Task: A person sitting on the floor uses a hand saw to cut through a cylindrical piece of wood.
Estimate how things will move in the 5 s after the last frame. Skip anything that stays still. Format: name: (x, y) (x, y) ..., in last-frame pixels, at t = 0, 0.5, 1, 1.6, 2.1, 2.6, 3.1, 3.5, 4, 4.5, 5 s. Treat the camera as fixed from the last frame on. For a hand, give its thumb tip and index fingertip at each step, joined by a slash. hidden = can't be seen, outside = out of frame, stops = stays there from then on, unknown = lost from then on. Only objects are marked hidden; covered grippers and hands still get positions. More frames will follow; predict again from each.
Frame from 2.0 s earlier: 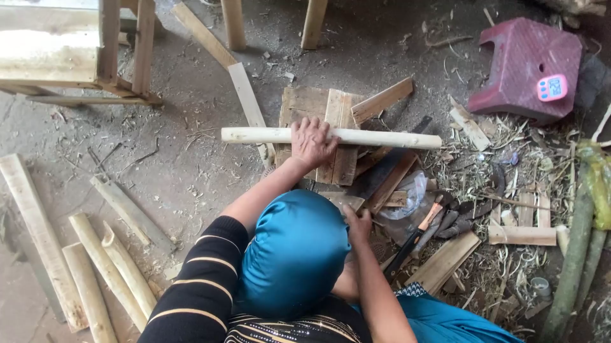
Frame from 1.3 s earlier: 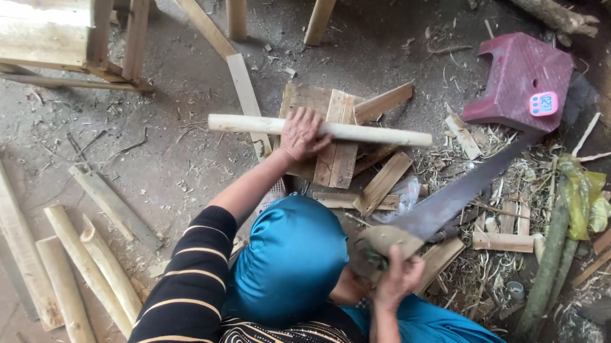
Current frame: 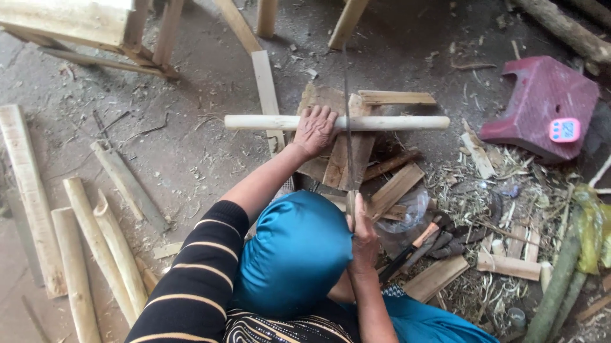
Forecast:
hand saw with wooden handle: (349, 143) (349, 137) (347, 138) (351, 158) (349, 155) (349, 146) (355, 136) (363, 136) (362, 131) (361, 169) (363, 164)
right hand: (347, 215)/(358, 192) (345, 217)/(358, 190) (344, 220)/(358, 191) (348, 222)/(360, 197) (344, 235)/(359, 209) (343, 226)/(357, 200) (347, 206)/(359, 181) (351, 204)/(363, 181) (350, 203)/(363, 180) (351, 236)/(368, 208) (344, 233)/(371, 204)

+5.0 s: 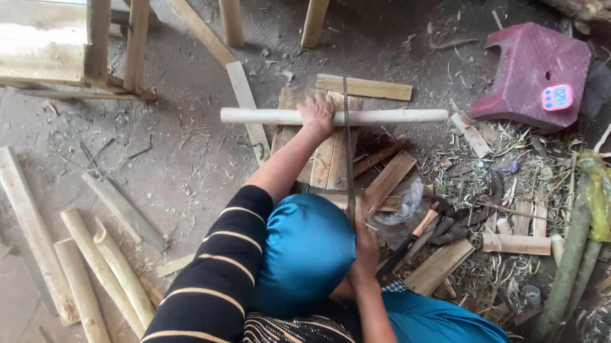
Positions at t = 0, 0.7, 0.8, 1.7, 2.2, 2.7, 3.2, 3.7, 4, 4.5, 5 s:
hand saw with wooden handle: (348, 157) (352, 157) (351, 156) (353, 166) (356, 162) (356, 160) (358, 162) (355, 157) (354, 123) (360, 153) (355, 154)
left hand: (332, 120)/(324, 106) (330, 119)/(328, 103) (332, 116)/(328, 104) (334, 123)/(331, 113) (339, 117)/(333, 110) (339, 121)/(335, 111) (343, 109)/(337, 112) (342, 104)/(334, 104) (343, 110)/(334, 107) (343, 102)/(333, 104) (338, 104)/(332, 105)
right hand: (339, 230)/(361, 196) (346, 231)/(360, 200) (345, 228)/(360, 197) (356, 232)/(366, 208) (355, 236)/(364, 211) (356, 238)/(366, 213) (358, 238)/(367, 213) (349, 241)/(364, 214) (349, 196)/(359, 172) (352, 231)/(366, 206) (355, 231)/(365, 205)

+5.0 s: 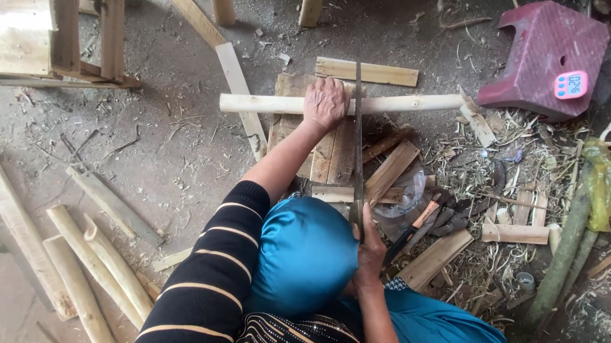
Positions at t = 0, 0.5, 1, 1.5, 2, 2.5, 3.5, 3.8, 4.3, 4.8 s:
pale cylindrical wooden pole: (342, 105) (341, 105) (342, 106) (340, 107) (341, 107) (343, 110) (349, 117) (352, 115) (353, 134) (352, 137)
hand saw with wooden handle: (358, 150) (358, 119) (364, 104) (358, 148) (355, 154) (393, 140) (400, 185) (391, 169) (389, 201) (384, 193)
left hand: (340, 92)/(334, 93) (344, 94)/(335, 92) (344, 95)/(335, 92) (344, 96)/(335, 93) (344, 93)/(334, 91) (347, 96)/(335, 95) (352, 120)/(357, 105) (347, 119)/(353, 110) (341, 141)/(355, 130) (354, 148)/(357, 129)
right hand: (355, 230)/(367, 205) (350, 196)/(359, 175) (354, 180)/(364, 154) (354, 212)/(366, 188) (357, 227)/(365, 203) (362, 221)/(381, 208) (381, 253)/(401, 235) (374, 230)/(389, 214) (366, 249)/(380, 237) (367, 242)/(377, 229)

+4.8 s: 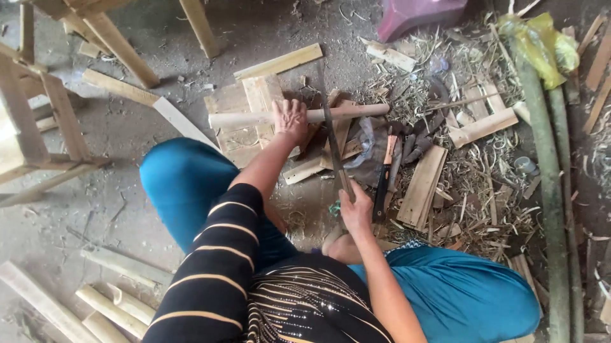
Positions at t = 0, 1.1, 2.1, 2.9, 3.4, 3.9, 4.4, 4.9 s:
hand saw with wooden handle: (333, 143) (330, 136) (326, 117) (336, 160) (336, 158) (329, 135) (326, 117) (326, 110)
left hand: (306, 124)/(300, 107) (304, 108)/(295, 112) (305, 106)/(299, 108) (308, 97)/(304, 103) (310, 101)/(306, 106) (313, 103)/(308, 107) stops
right hand: (339, 191)/(347, 178) (340, 189)/(347, 173) (339, 171)/(342, 149) (349, 220)/(355, 192) (348, 215)/(351, 188) (340, 193)/(342, 169) (340, 174)/(342, 147) (343, 164)/(344, 139)

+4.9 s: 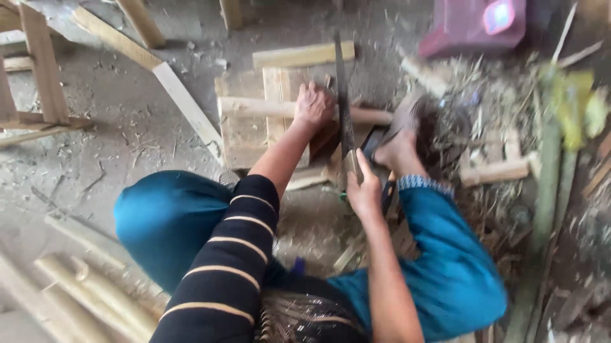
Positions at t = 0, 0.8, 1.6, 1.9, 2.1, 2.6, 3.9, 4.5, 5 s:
pale cylindrical wooden pole: (306, 111) (308, 109) (308, 104) (307, 103) (306, 106) (305, 100) (311, 101) (309, 85) (310, 100)
hand saw with wooden handle: (345, 116) (350, 179) (349, 139) (348, 140) (348, 157) (345, 119) (348, 165) (347, 153) (349, 176)
left hand: (329, 101)/(324, 101) (328, 98)/(325, 100) (320, 108)/(321, 87) (287, 103)/(283, 92) (281, 101)/(279, 101) (281, 99)/(280, 96) (290, 102)/(289, 97) (281, 94)/(281, 81) (287, 102)/(291, 96)
right hand: (351, 177)/(358, 151) (356, 246)/(363, 216) (354, 200)/(362, 174) (350, 200)/(358, 174) (353, 216)/(358, 188) (345, 179)/(353, 152) (352, 233)/(357, 205) (354, 221)/(361, 192) (358, 248)/(368, 222)

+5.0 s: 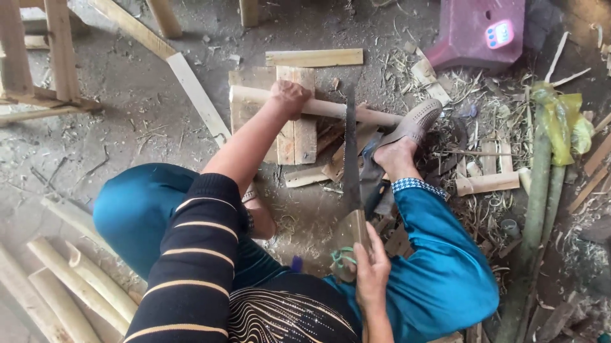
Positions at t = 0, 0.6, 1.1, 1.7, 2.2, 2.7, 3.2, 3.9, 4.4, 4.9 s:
pale cylindrical wooden pole: (316, 107) (315, 105) (316, 108) (316, 107) (314, 107) (315, 106) (313, 105) (313, 103) (315, 102) (320, 92)
hand saw with wooden handle: (351, 179) (359, 175) (354, 182) (354, 115) (353, 119) (351, 162) (353, 123) (352, 169) (352, 143) (367, 164)
left hand: (294, 106)/(298, 102) (297, 101)/(292, 100) (296, 102)/(294, 105) (294, 105)/(295, 104) (295, 111)/(293, 105) (294, 101)/(295, 101) (292, 101)/(293, 102) (296, 101)/(291, 99) (294, 103)/(293, 100) (291, 95)/(289, 94)
right hand: (356, 249)/(366, 225) (372, 233)/(381, 212) (357, 251)/(366, 230) (335, 194)/(354, 177) (347, 176)/(358, 176) (344, 218)/(354, 218) (349, 165)/(367, 164) (355, 239)/(356, 236) (353, 202)/(354, 199) (386, 232)/(392, 226)

